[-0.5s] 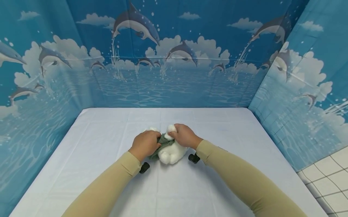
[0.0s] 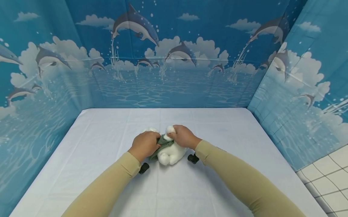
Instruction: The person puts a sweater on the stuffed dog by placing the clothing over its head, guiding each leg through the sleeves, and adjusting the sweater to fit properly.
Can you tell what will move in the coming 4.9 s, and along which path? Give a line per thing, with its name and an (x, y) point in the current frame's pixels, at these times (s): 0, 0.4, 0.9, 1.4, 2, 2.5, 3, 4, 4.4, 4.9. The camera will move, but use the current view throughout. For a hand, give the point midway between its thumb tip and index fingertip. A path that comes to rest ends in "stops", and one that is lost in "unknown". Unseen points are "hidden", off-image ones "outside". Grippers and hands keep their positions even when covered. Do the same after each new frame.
white stuffed dog: (169, 148) (169, 148) (167, 147) (168, 147) (166, 144) (164, 142) (166, 143) (168, 151) stops
small green sweater: (163, 143) (163, 143) (162, 142) (162, 142) (162, 138) (160, 133) (168, 136) (169, 142) (168, 146) (168, 148)
left hand: (166, 146) (166, 146) (165, 145) (165, 143) (163, 140) (161, 141) (166, 140) (172, 151) (171, 152) (171, 155)
right hand: (174, 136) (174, 136) (173, 133) (174, 132) (174, 130) (181, 130) (184, 141) (184, 154) (168, 143) (170, 147)

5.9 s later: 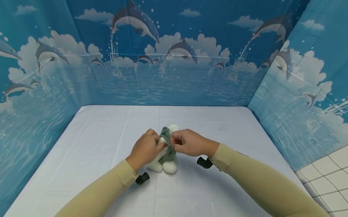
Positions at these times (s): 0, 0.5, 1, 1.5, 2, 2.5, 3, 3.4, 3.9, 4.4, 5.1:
left hand: (168, 145) (167, 141) (169, 144) (165, 144) (163, 144) (165, 143) (168, 132) (166, 140) (165, 137) (165, 134) (163, 131)
right hand: (180, 147) (180, 158) (178, 143) (177, 152) (175, 150) (175, 144) (171, 144) (170, 146) (173, 148) (172, 148) (177, 153)

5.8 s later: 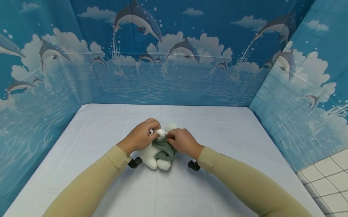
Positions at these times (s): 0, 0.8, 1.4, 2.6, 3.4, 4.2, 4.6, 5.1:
left hand: (165, 133) (164, 133) (165, 133) (167, 133) (163, 144) (159, 148) (159, 144) (157, 144)
right hand: (172, 141) (176, 142) (175, 155) (171, 145) (170, 135) (171, 133) (174, 131) (175, 131)

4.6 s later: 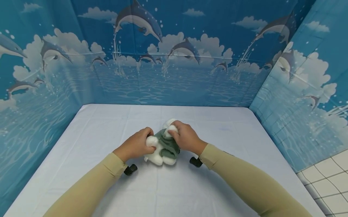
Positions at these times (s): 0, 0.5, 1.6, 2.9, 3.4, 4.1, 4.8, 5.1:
left hand: (159, 144) (158, 145) (159, 143) (155, 146) (163, 147) (169, 145) (164, 148) (160, 150)
right hand: (174, 131) (175, 132) (178, 135) (182, 135) (182, 136) (182, 135) (184, 135) (185, 134)

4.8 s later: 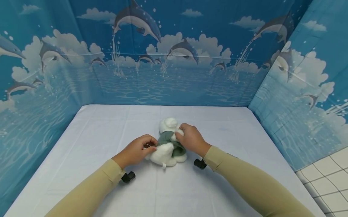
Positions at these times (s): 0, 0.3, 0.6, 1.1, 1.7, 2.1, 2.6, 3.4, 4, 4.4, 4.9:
white stuffed dog: (168, 144) (168, 144) (169, 144) (169, 144) (173, 139) (176, 141) (179, 145) (179, 146) (179, 144) (179, 145) (176, 146)
small green sweater: (170, 141) (170, 141) (170, 140) (171, 140) (172, 139) (175, 142) (179, 144) (179, 146) (176, 146) (175, 147) (172, 148)
left hand: (163, 148) (160, 150) (156, 150) (169, 151) (170, 150) (171, 152) (174, 153) (175, 155) (169, 151) (166, 152) (163, 149)
right hand: (183, 135) (184, 134) (187, 134) (185, 135) (183, 133) (182, 133) (190, 137) (187, 135) (193, 118) (192, 124) (191, 128)

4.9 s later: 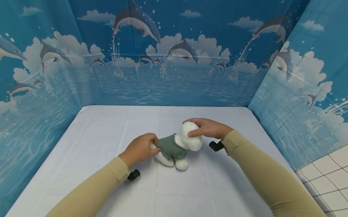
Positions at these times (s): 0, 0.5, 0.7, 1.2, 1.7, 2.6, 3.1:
white stuffed dog: (176, 146) (173, 142) (173, 139) (170, 135) (167, 133) stops
left hand: (163, 149) (179, 141) (180, 138) (171, 125) (167, 121) (167, 125) (167, 125)
right hand: (190, 128) (186, 123) (184, 122) (181, 121) (178, 120) (176, 123) (176, 123)

